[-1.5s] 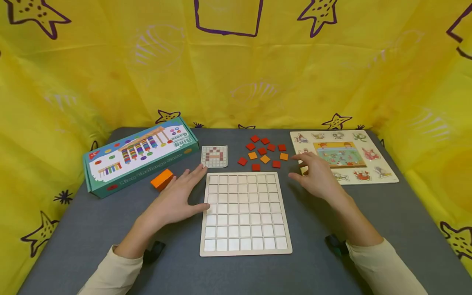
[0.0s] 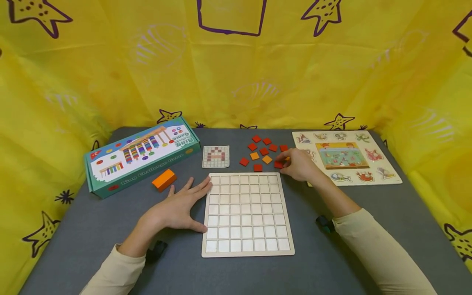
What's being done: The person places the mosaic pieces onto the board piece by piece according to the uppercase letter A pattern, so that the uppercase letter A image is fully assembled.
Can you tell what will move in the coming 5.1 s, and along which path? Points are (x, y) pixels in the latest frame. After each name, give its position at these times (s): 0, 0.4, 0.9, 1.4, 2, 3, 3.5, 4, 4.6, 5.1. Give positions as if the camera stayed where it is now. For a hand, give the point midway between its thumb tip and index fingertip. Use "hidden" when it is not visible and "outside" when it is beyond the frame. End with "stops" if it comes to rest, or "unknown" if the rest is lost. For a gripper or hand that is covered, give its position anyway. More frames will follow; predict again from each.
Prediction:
red square mosaic tile: (278, 165) (278, 165) (278, 165) (277, 165) (276, 164) (263, 167) (254, 171) (248, 176) (245, 179) (244, 179)
right hand: (276, 167) (277, 167) (276, 167) (276, 166) (276, 165) (261, 169) (253, 173) (247, 178) (243, 181) (243, 181)

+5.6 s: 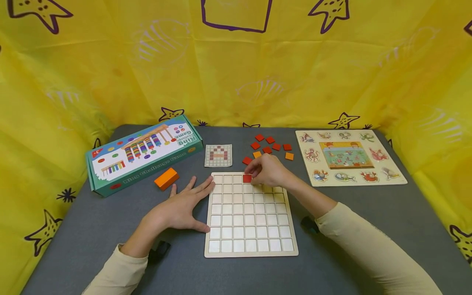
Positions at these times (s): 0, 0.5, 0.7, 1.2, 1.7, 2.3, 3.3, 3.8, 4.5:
right hand: (246, 180) (253, 172) (257, 168) (261, 168) (261, 167) (260, 166) (258, 165) (259, 164) (258, 174)

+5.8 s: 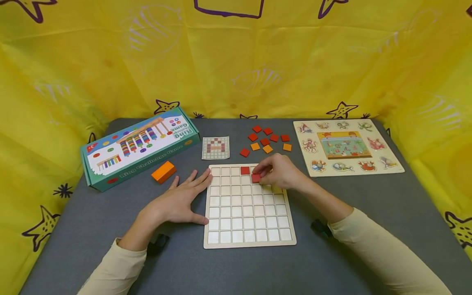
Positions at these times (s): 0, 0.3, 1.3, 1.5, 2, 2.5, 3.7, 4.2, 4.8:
right hand: (255, 179) (255, 180) (254, 180) (254, 180) (249, 170) (243, 159) stops

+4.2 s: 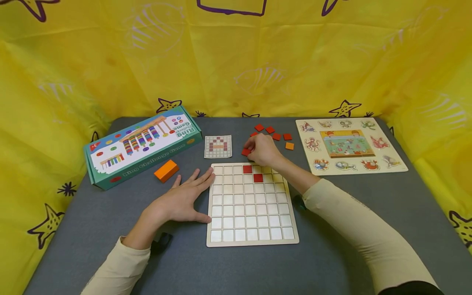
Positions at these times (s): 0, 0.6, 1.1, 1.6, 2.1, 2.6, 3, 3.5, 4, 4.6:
red square mosaic tile: (246, 152) (245, 154) (243, 155) (242, 161) (240, 170) (239, 175) (239, 177) stops
right hand: (244, 152) (243, 154) (242, 156) (239, 163) (237, 172) (238, 177) stops

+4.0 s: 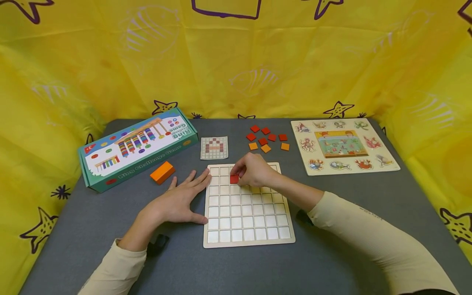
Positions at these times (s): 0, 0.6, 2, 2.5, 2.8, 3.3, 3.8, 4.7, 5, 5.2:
right hand: (232, 182) (233, 180) (270, 144) (280, 135) (281, 136) (281, 137) (280, 137) (281, 136) (281, 139) (280, 143)

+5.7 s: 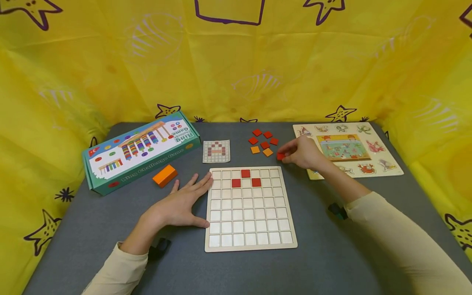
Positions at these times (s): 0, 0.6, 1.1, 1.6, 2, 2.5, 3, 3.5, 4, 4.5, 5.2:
red square mosaic tile: (280, 156) (274, 169) (272, 177) (271, 185) (270, 188) (269, 191) stops
right hand: (278, 157) (271, 171) (271, 178) (271, 186) (271, 189) (270, 192) (268, 193) (266, 194) (266, 191) (267, 182) (271, 162)

